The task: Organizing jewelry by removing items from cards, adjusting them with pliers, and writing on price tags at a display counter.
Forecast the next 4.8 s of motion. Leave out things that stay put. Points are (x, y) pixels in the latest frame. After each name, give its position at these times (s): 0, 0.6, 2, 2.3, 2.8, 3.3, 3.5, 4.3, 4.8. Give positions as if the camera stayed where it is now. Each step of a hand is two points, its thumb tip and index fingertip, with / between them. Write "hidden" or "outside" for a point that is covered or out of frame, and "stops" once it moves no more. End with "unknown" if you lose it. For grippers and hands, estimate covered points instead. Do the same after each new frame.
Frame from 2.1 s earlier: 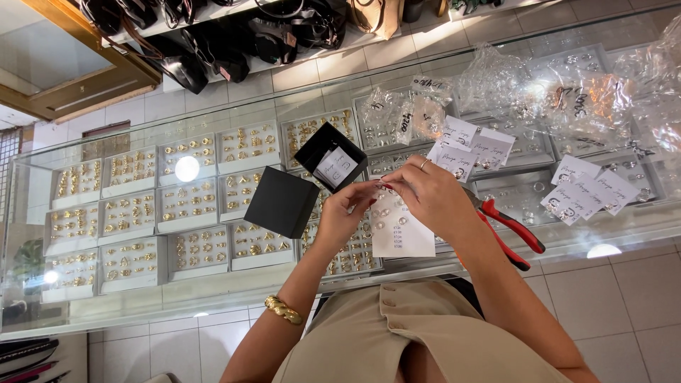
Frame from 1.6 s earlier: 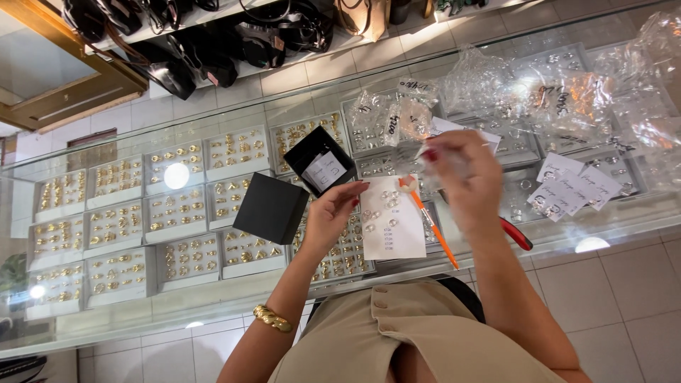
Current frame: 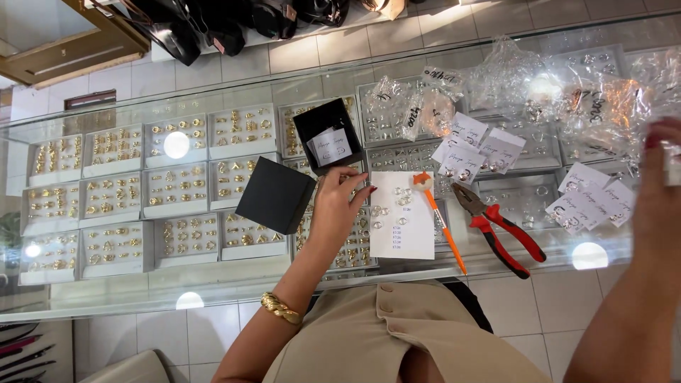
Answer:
small silver earring: (403, 221) (406, 217) (391, 241) (402, 208) hidden hidden hidden hidden hidden
small silver earring: (378, 224) (378, 224) (378, 224) (378, 224) (367, 217) (371, 214) (374, 213) (378, 216) (374, 207)
left hand: (369, 186)/(364, 176) (366, 192)/(368, 188) (386, 244)/(391, 240) (364, 208)/(374, 207) (359, 219)/(356, 211) (371, 217)/(369, 209) (370, 217)/(372, 208) (373, 218)/(378, 215) (363, 206)/(370, 205)
right hand: (643, 139)/(639, 136) (413, 221)/(410, 216) (401, 245)/(401, 246) (411, 217)/(408, 210) (381, 197)/(376, 195) (377, 216)/(374, 214) (380, 216)/(377, 216) (384, 215)/(387, 217) (379, 211)/(380, 209)

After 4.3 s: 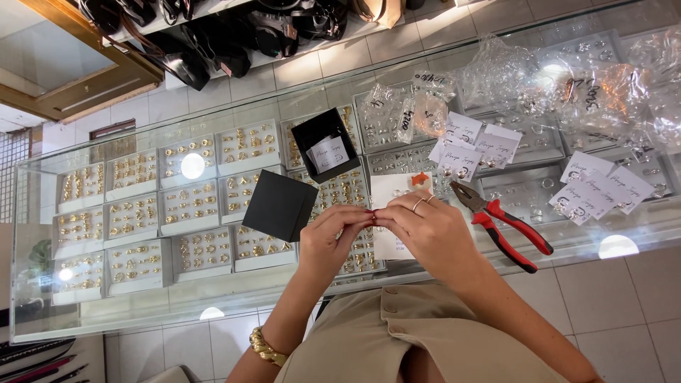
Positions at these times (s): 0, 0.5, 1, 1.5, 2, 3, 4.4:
small silver earring: hidden hidden (357, 201) (370, 203) (373, 206) (379, 194) hidden
left hand: (368, 218)/(372, 215) (359, 208)/(367, 207) (349, 208)/(353, 203) (370, 212)/(369, 204) (368, 213)/(372, 208) (372, 218)/(376, 212) (364, 217)/(363, 215)
right hand: (378, 214)/(381, 216) (375, 212)/(375, 209) (383, 219)/(384, 214) (377, 205)/(371, 200) (381, 208)/(378, 207) (392, 192)/(388, 194) (374, 218)/(373, 220)

